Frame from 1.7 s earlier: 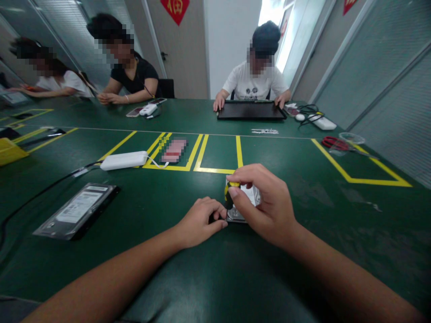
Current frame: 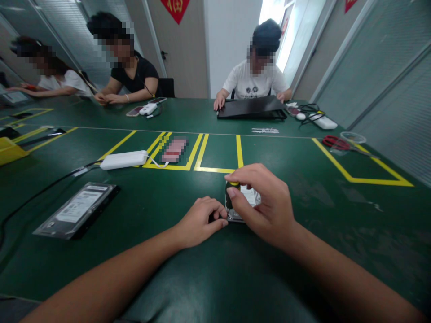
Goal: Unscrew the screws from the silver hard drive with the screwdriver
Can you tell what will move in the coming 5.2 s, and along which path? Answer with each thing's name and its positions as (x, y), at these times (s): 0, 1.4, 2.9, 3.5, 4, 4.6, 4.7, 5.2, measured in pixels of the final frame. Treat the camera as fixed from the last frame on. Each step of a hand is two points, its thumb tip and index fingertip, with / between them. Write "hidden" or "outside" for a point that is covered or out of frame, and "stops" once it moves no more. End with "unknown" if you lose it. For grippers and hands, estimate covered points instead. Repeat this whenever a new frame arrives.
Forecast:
black and yellow screwdriver: (231, 195) (230, 192) (244, 188) (300, 177) (283, 199) (281, 196) stops
left hand: (227, 220)/(224, 219) (226, 221)/(224, 218) (226, 222)/(224, 219) (226, 223)/(224, 218) (227, 224)/(222, 217) (244, 232)/(248, 219) (246, 233)/(252, 218) (255, 229)/(254, 215)
right hand: (234, 191)/(226, 185) (220, 199)/(221, 186) (232, 189)/(230, 182) (288, 175)/(287, 167) (280, 201)/(271, 194) (274, 204)/(268, 194) (274, 204)/(268, 193) (275, 206)/(269, 197)

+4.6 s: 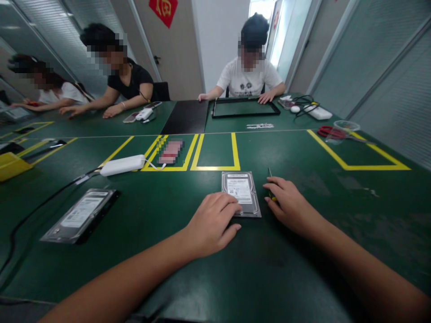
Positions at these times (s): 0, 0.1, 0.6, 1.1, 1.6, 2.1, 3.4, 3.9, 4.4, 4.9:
left hand: (238, 226)/(242, 213) (241, 226)/(246, 212) (249, 222)/(248, 209) (247, 221)/(248, 206) stops
right hand: (269, 196)/(262, 187) (269, 197)/(263, 187) (270, 199)/(264, 190) (268, 198)/(264, 189) (304, 186)/(308, 189) (369, 196)/(382, 206) (373, 193)/(379, 197) stops

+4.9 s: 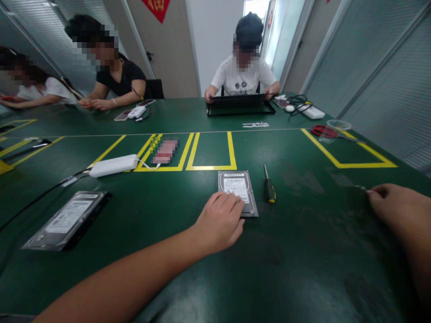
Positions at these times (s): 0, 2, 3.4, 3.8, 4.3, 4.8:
left hand: (243, 220)/(245, 206) (242, 220)/(245, 206) (244, 216)/(244, 215) (247, 217)/(246, 216) (237, 209)/(240, 207) (236, 207)/(238, 206)
right hand: (367, 192)/(371, 194) (369, 194)/(374, 201) (244, 214)/(249, 220) (248, 214)/(251, 221) (249, 214)/(239, 213) (252, 217)/(235, 206)

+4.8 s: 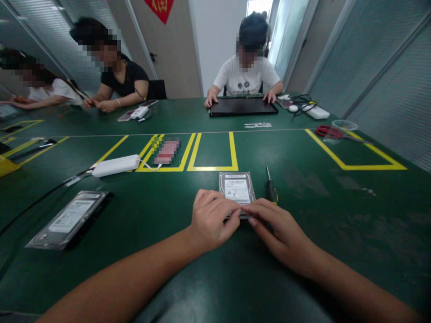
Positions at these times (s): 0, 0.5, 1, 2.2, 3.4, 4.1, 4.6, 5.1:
left hand: (237, 209)/(239, 208) (237, 217)/(241, 218) (242, 218)/(248, 217) (248, 217)/(252, 219) (260, 216)/(258, 216) stops
right hand: (253, 220)/(236, 209) (259, 209)/(251, 201) (260, 220)/(249, 203) (262, 221)/(251, 202) (261, 220)/(252, 205) stops

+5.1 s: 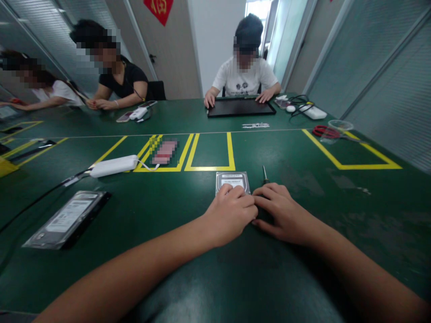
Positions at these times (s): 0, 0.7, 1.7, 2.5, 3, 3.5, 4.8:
black and yellow screwdriver: (266, 181) (266, 181) (266, 181) (266, 186) (265, 185) (272, 186) (288, 191)
left hand: (254, 213)/(251, 215) (255, 214)/(252, 215) (257, 217)/(253, 218) (240, 229)/(245, 213) (243, 224)/(242, 220) (244, 227)/(241, 222) (247, 224)/(252, 217)
right hand: (257, 220)/(249, 206) (257, 220)/(251, 208) (257, 219)/(249, 204) (268, 200)/(267, 193) (265, 198)/(264, 190) (271, 189)/(268, 182) (287, 191)/(290, 175)

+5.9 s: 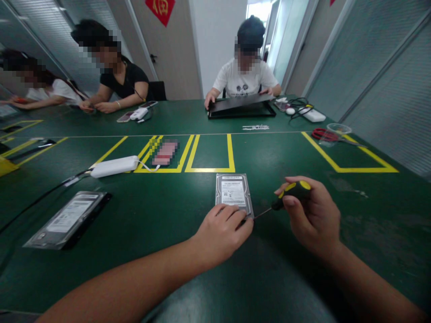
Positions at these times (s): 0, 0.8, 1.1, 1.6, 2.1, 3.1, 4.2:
black and yellow screwdriver: (285, 197) (284, 202) (284, 205) (286, 209) (285, 209) hidden (266, 195)
left hand: (247, 227)/(252, 221) (247, 226)/(253, 220) (247, 227)/(253, 219) (247, 228)/(253, 220) (246, 231)/(252, 220) (248, 227)/(251, 221) (268, 227)/(261, 228)
right hand: (282, 198)/(286, 179) (277, 207)/(297, 184) (280, 210)/(297, 191) (289, 215)/(304, 192) (287, 211)/(303, 190) unknown

